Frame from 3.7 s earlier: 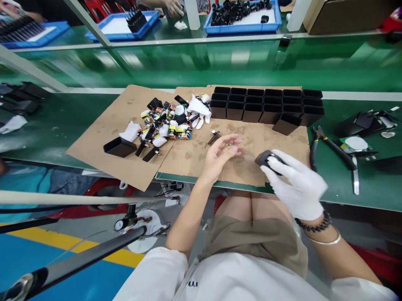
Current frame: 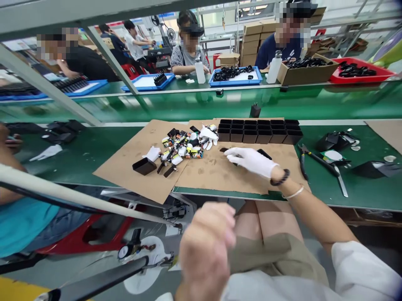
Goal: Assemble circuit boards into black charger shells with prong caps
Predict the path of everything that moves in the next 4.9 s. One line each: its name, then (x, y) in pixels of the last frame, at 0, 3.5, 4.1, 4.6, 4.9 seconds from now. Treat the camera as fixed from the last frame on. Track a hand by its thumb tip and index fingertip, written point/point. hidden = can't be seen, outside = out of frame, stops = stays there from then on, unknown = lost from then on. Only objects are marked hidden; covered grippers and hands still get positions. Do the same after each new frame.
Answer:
black charger shell: (264, 155) (285, 199) (269, 194) (278, 177) (275, 175)
circuit board with wired prong cap: (231, 156) hidden (274, 194) hidden hidden
left hand: (225, 256)/(230, 252) (287, 215)/(293, 184) (273, 206)/(273, 182) (281, 185)/(276, 168) (280, 183)/(272, 167)

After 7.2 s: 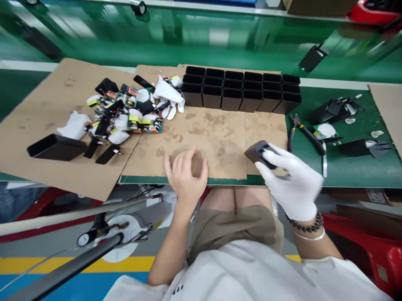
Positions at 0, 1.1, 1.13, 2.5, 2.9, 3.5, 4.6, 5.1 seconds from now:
black charger shell: (259, 154) (250, 152) (249, 152) (263, 143) (279, 103) hidden outside outside
left hand: (203, 158)/(198, 147) (202, 157)/(202, 150) (202, 157)/(202, 150) (202, 158)/(203, 151) (202, 158)/(203, 151) stops
right hand: (257, 159)/(258, 150) (249, 158)/(250, 151) (249, 158)/(249, 151) (274, 140)/(255, 142) (281, 93)/(278, 92) unknown

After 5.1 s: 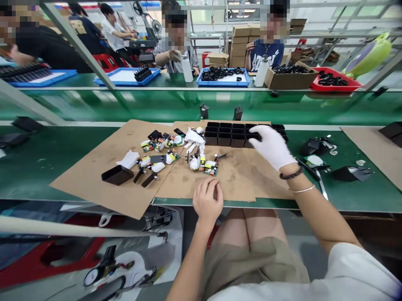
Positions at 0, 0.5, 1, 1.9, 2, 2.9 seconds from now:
black charger shell: (278, 141) (278, 140) (256, 160) (231, 189) (233, 190) (226, 193)
pair of black charger shells: (280, 131) (278, 131) (265, 153) stops
circuit board with wired prong cap: (211, 166) (211, 166) (211, 166) (211, 166) (211, 166) (241, 174)
left hand: (216, 185)/(219, 181) (216, 185)/(219, 182) (216, 185)/(219, 181) (236, 197)/(230, 178) (237, 200)/(230, 181) (233, 206)/(224, 184)
right hand: (251, 140)/(247, 132) (280, 137)/(274, 130) (262, 155)/(267, 154) (229, 185)/(232, 187) (226, 172)/(226, 173) (239, 177)/(233, 175)

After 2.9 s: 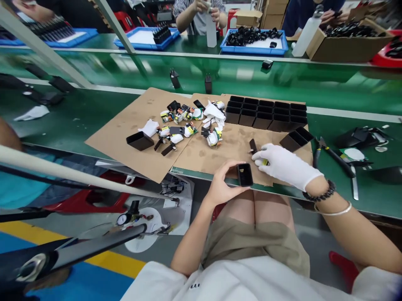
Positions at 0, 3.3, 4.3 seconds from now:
black charger shell: (244, 174) (274, 213) (288, 205)
circuit board with wired prong cap: (261, 158) (284, 200) (295, 206)
left hand: (251, 187)/(244, 164) (301, 240)/(283, 188) (307, 232)/(295, 188)
right hand: (260, 160)/(253, 157) (291, 215)/(288, 209) (299, 220)/(308, 218)

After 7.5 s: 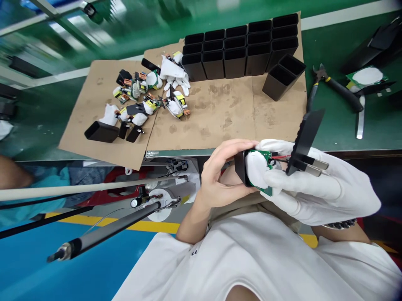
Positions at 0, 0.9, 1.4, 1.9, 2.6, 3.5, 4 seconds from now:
black charger shell: (244, 168) (254, 163) (251, 129) (251, 125) (249, 120) (269, 77) hidden
left hand: (266, 199)/(255, 146) (262, 187)/(257, 143) (268, 136)/(250, 115) (261, 130)/(246, 112) (214, 133)/(214, 127) stops
right hand: (265, 183)/(254, 186) (288, 151)/(288, 119) (262, 123)/(265, 108) (247, 129)/(249, 116) (248, 126)/(247, 115) (282, 70)/(257, 79) unknown

